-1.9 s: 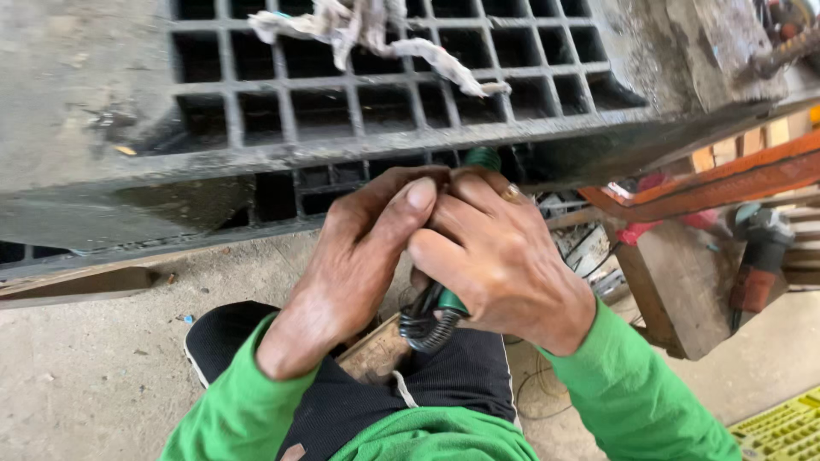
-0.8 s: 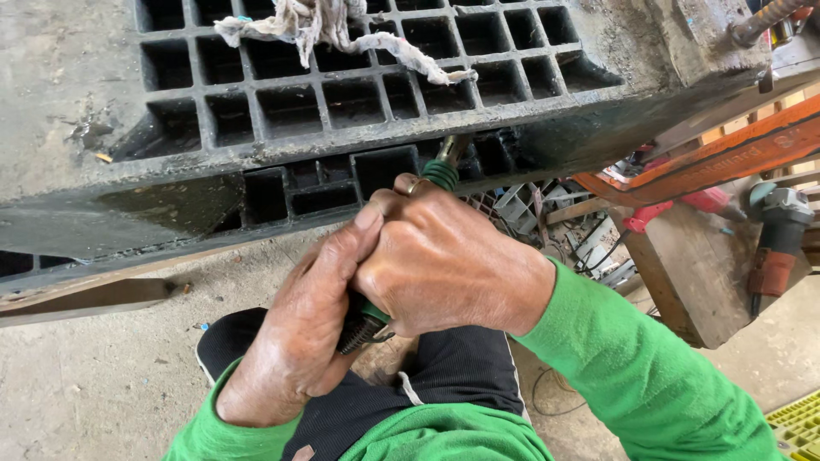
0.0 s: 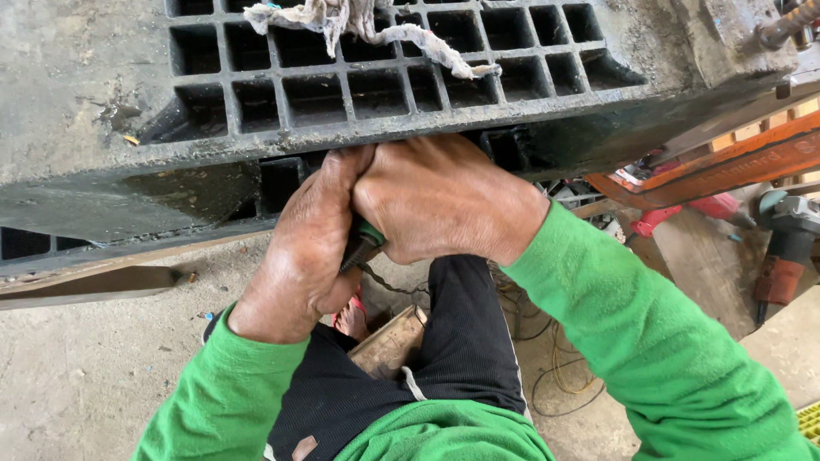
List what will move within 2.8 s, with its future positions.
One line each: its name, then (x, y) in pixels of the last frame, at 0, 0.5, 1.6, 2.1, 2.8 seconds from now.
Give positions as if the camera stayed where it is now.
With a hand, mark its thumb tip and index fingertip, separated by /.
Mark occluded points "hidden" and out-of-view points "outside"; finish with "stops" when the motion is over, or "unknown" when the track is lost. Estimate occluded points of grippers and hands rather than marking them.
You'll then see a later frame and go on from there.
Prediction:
soldering iron with green and black handle: (400, 173) (447, 168) (500, 141) (530, 122) (463, 127)
left hand: (352, 138)/(396, 153) (371, 205)/(427, 202) (530, 156)/(501, 155) (523, 143)/(512, 153) (395, 143)/(400, 153)
right hand: (406, 229)/(402, 216) (409, 272)/(416, 272) (442, 209)/(460, 179) (458, 242)/(462, 185) (374, 214)/(366, 176)

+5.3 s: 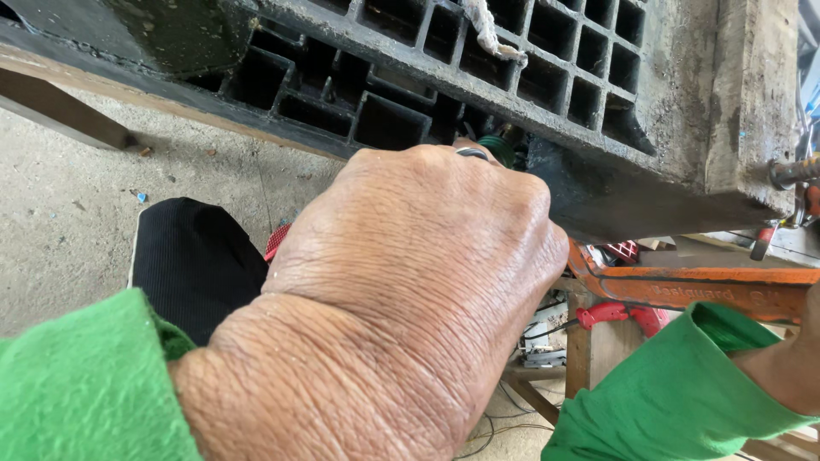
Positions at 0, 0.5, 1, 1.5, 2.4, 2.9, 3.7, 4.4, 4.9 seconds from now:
soldering iron with green and black handle: (493, 151) (497, 150) (485, 181) (497, 167) (487, 203) (494, 172) (464, 163) (472, 143) (471, 185)
left hand: (486, 295)/(467, 276) (488, 309)/(476, 285) (465, 339)/(436, 308) (461, 290)/(453, 267) (417, 289)/(435, 203) (431, 269)/(448, 179) (373, 234)/(403, 143) (444, 251)/(441, 195) (413, 300)/(430, 191)

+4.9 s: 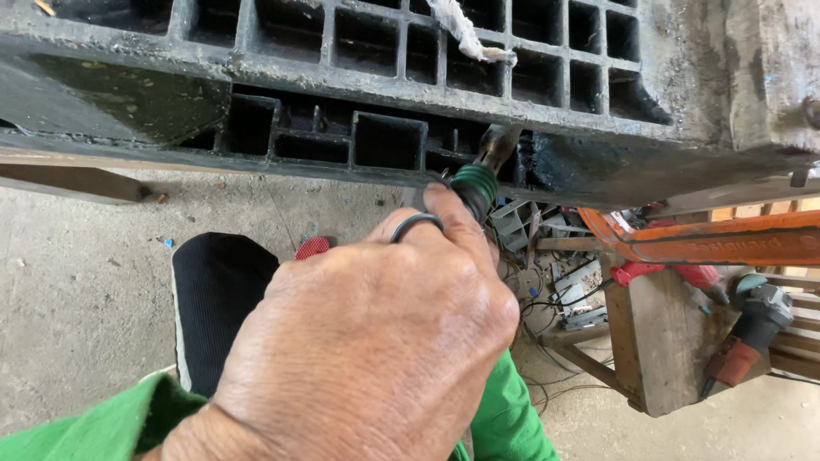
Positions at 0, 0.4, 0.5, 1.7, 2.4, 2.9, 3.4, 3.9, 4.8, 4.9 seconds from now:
soldering iron with green and black handle: (474, 183) (476, 203) (479, 205) (471, 198) (475, 183) (475, 164) (456, 146) (425, 135) (408, 171) (406, 177)
left hand: (431, 309)/(433, 196) (439, 334)/(436, 207) (431, 337)/(428, 215) (383, 313)/(383, 252) (388, 300)/(379, 246) (403, 275)/(395, 240) (426, 214)/(394, 219) (355, 196)/(383, 177) (362, 230)/(344, 241) (358, 237)/(336, 250)
right hand: (455, 247)/(429, 227) (469, 263)/(422, 237) (472, 266)/(421, 239) (448, 267)/(391, 224) (451, 257)/(398, 201) (462, 242)/(394, 210) (459, 203)/(409, 193) (415, 188)/(349, 183) (386, 227)/(314, 224) (384, 232)/(311, 230)

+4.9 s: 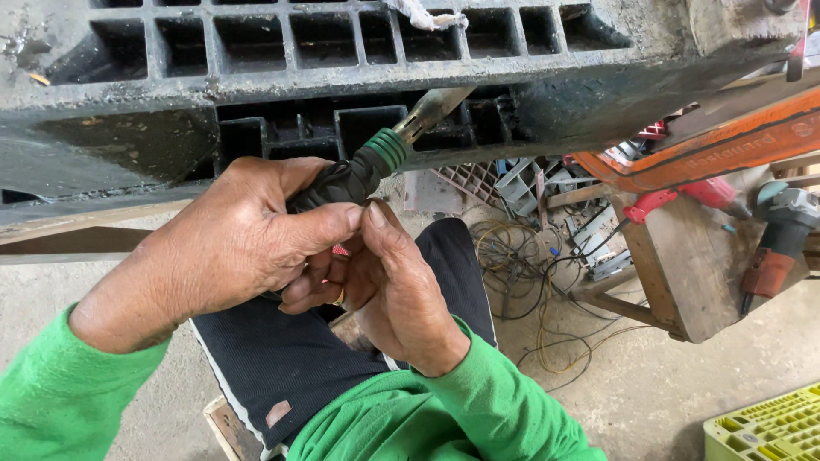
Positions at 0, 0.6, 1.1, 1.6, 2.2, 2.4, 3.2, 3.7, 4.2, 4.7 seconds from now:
soldering iron with green and black handle: (386, 150) (389, 167) (394, 179) (420, 196) (421, 215) (418, 219) (414, 220) (413, 230) (411, 213) (424, 208)
left hand: (355, 216)/(340, 236) (356, 236)/(346, 252) (363, 246)/(364, 250) (409, 273)/(412, 262) (404, 287)/(408, 259) (400, 290)/(403, 263) (397, 296)/(403, 266) (386, 307)/(395, 280) (393, 296)/(392, 259) (414, 282)/(415, 253)
right hand: (377, 205)/(312, 223) (383, 221)/(308, 253) (389, 232)/(321, 270) (426, 265)/(380, 257) (429, 277)/(381, 268) (424, 277)/(376, 267) (423, 283)/(383, 272) (418, 293)/(374, 274) (423, 281)/(389, 284) (440, 273)/(411, 273)

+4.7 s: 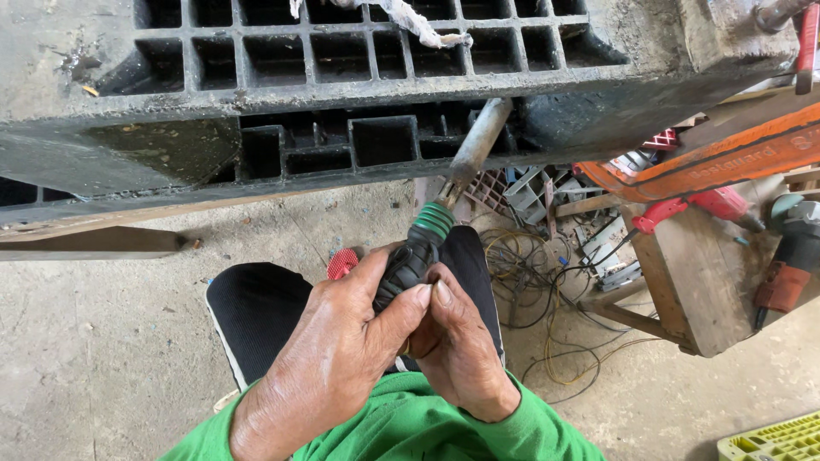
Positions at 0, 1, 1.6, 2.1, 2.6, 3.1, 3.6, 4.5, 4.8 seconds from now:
soldering iron with green and black handle: (433, 222) (440, 130) (431, 119) (406, 127) (451, 109) (467, 106) (481, 112) (446, 159) (415, 137)
left hand: (422, 292)/(423, 265) (439, 188)/(411, 207) (417, 182)/(408, 192) (391, 191)/(354, 178) (452, 185)/(436, 164) (451, 202)/(433, 198) (465, 187)/(443, 183) (398, 249)/(377, 232) (395, 220)/(351, 200)
right hand: (447, 284)/(418, 283) (445, 207)/(393, 208) (441, 181)/(382, 200) (424, 220)/(386, 214) (463, 226)/(430, 208) (469, 235)/(445, 209) (467, 236)/(446, 202) (447, 246)/(419, 244) (443, 256)/(415, 266)

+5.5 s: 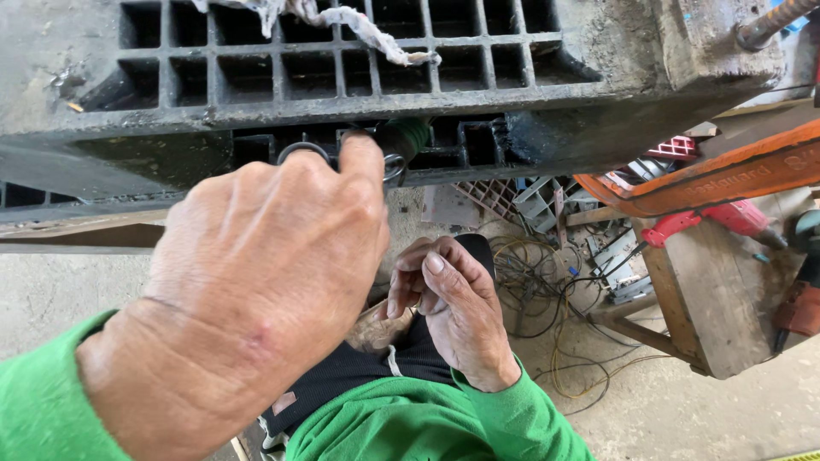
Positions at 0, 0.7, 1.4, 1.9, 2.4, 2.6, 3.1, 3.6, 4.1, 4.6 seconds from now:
soldering iron with green and black handle: (405, 136) (414, 130) (425, 129) (428, 127) (427, 131) (435, 129) (431, 137) (424, 173) (422, 181) (420, 189)
left hand: (360, 214)/(328, 191) (379, 215)/(325, 193) (372, 216)/(345, 185) (391, 201)/(370, 177) (394, 210)/(371, 188) (393, 217)/(369, 192) (388, 241)/(373, 217) (372, 274)/(356, 233) (368, 292)/(352, 232) (368, 291)/(356, 250)
right hand: (436, 259)/(410, 268) (435, 246)/(395, 239) (422, 176)/(358, 177) (439, 168)/(381, 147) (430, 167)/(370, 165) (431, 173)/(367, 173) (431, 200)/(366, 192) (423, 236)/(362, 233) (427, 249)/(367, 251) (420, 251)/(361, 252)

